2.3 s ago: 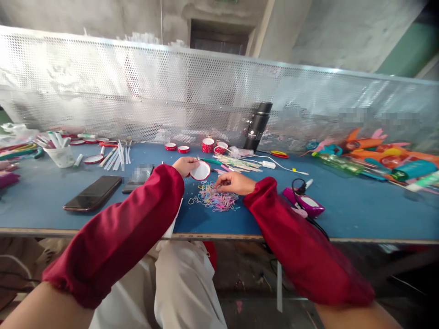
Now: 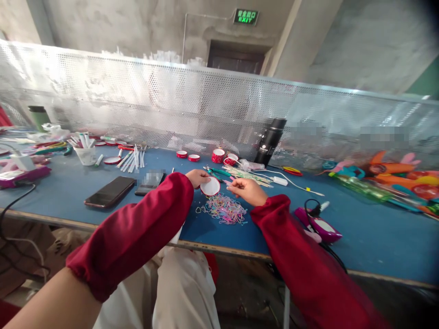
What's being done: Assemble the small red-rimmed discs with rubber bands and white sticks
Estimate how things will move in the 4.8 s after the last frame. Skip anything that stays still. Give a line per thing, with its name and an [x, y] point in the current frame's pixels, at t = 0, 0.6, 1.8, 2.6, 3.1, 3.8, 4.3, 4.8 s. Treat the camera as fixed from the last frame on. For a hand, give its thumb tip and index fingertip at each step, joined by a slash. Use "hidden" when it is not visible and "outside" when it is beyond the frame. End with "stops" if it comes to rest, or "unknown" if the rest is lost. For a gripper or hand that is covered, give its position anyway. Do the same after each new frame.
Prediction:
right hand: [227, 188]/[231, 190] [230, 184]/[234, 185] [226, 196]/[227, 197] [227, 191]/[232, 193] [223, 208]/[221, 198] [225, 194]/[225, 192] [227, 190]/[227, 190] [228, 191]/[228, 191]

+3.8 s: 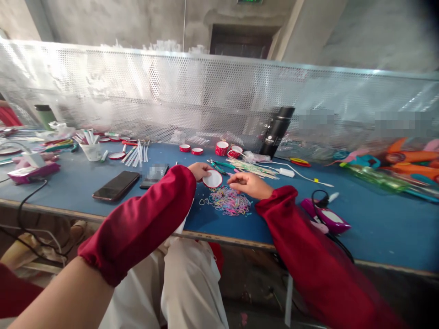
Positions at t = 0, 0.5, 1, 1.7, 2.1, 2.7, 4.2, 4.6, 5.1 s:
small white disc with red rim: [213, 179] [213, 180] [213, 180] [213, 180] [213, 180] [213, 181] [209, 187] stops
right hand: [229, 186]/[229, 185] [231, 182]/[231, 182] [232, 183]/[232, 184] [234, 181]/[237, 182] [238, 175]/[239, 177] [237, 174]/[239, 175] [229, 180]/[225, 181] [226, 184]/[226, 185] [221, 184]/[225, 185]

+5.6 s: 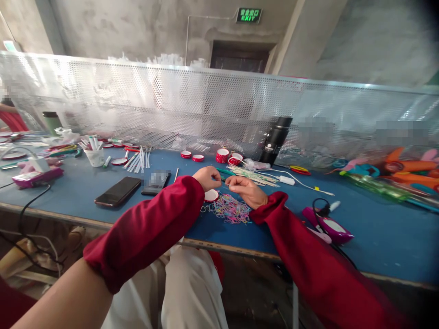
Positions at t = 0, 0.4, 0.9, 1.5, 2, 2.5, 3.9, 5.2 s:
small white disc with red rim: [211, 196] [211, 196] [211, 196] [211, 196] [211, 196] [209, 196] [209, 186] [207, 183]
left hand: [219, 183]/[219, 184] [220, 185]/[220, 187] [224, 186]/[225, 182] [225, 180]/[218, 177] [230, 183]/[218, 180] [213, 196]/[212, 184] [209, 197]/[207, 181] [210, 194]/[206, 178]
right hand: [230, 188]/[233, 189] [228, 184]/[231, 184] [231, 183]/[233, 183] [226, 191]/[225, 187] [229, 181]/[221, 176] [232, 179]/[231, 171] [233, 196]/[230, 195] [227, 198]/[221, 197]

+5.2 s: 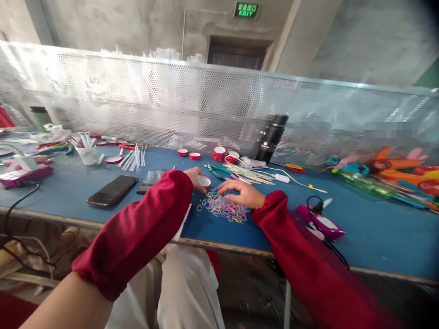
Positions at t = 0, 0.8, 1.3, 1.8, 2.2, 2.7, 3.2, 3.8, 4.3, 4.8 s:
right hand: [223, 197]/[218, 195] [221, 197]/[212, 197] [304, 127]/[283, 137] [332, 125]/[310, 138] [340, 115]/[313, 132] [234, 213]/[226, 199] [236, 197]/[229, 192] [229, 189]/[226, 191] [226, 190]/[226, 192] [226, 186]/[227, 188]

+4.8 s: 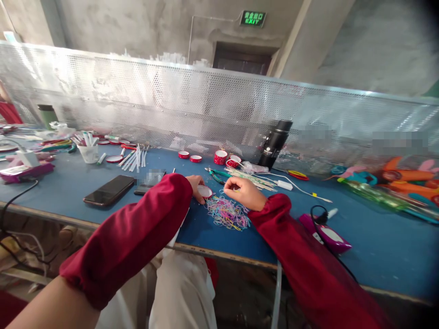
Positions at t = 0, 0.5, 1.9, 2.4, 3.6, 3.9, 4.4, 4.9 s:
small white disc with red rim: [204, 192] [203, 195] [203, 195] [203, 195] [203, 195] [203, 195] [203, 195] [205, 177]
left hand: [204, 204]/[203, 187] [216, 195]/[212, 180] [202, 186]/[199, 184] [200, 187]/[199, 187] [222, 185]/[216, 186] [223, 188]/[219, 191] [200, 194]/[198, 191] [198, 173]/[200, 172]
right hand: [225, 190]/[227, 193] [224, 189]/[226, 191] [222, 189]/[219, 179] [222, 189]/[223, 178] [225, 182]/[226, 176] [221, 189]/[222, 187] [226, 193]/[224, 194] [221, 210]/[216, 199]

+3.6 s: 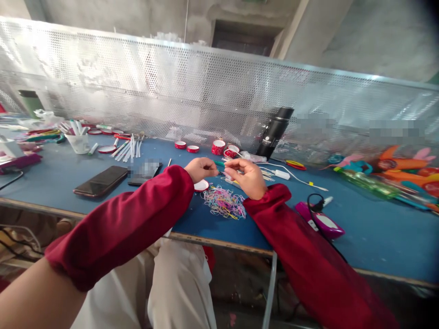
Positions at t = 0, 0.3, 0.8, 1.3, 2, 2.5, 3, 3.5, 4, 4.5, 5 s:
small white disc with red rim: [200, 186] [200, 186] [200, 185] [202, 167] [206, 164] [206, 162] [205, 161] [206, 163] [207, 164] stops
left hand: [219, 174]/[213, 176] [220, 177]/[216, 181] [196, 184]/[195, 181] [195, 162]/[196, 161] [198, 161]/[202, 160] [198, 159]/[202, 158] [199, 159]/[202, 157] [201, 163]/[202, 161] stops
right hand: [222, 170]/[223, 165] [218, 178]/[219, 177] [223, 182]/[221, 183] [217, 199]/[212, 189] [229, 203]/[222, 193] [209, 209]/[201, 192] [223, 188]/[220, 186] [219, 197]/[217, 195] [222, 190]/[221, 189] [222, 186]/[224, 186] [222, 184]/[219, 183]

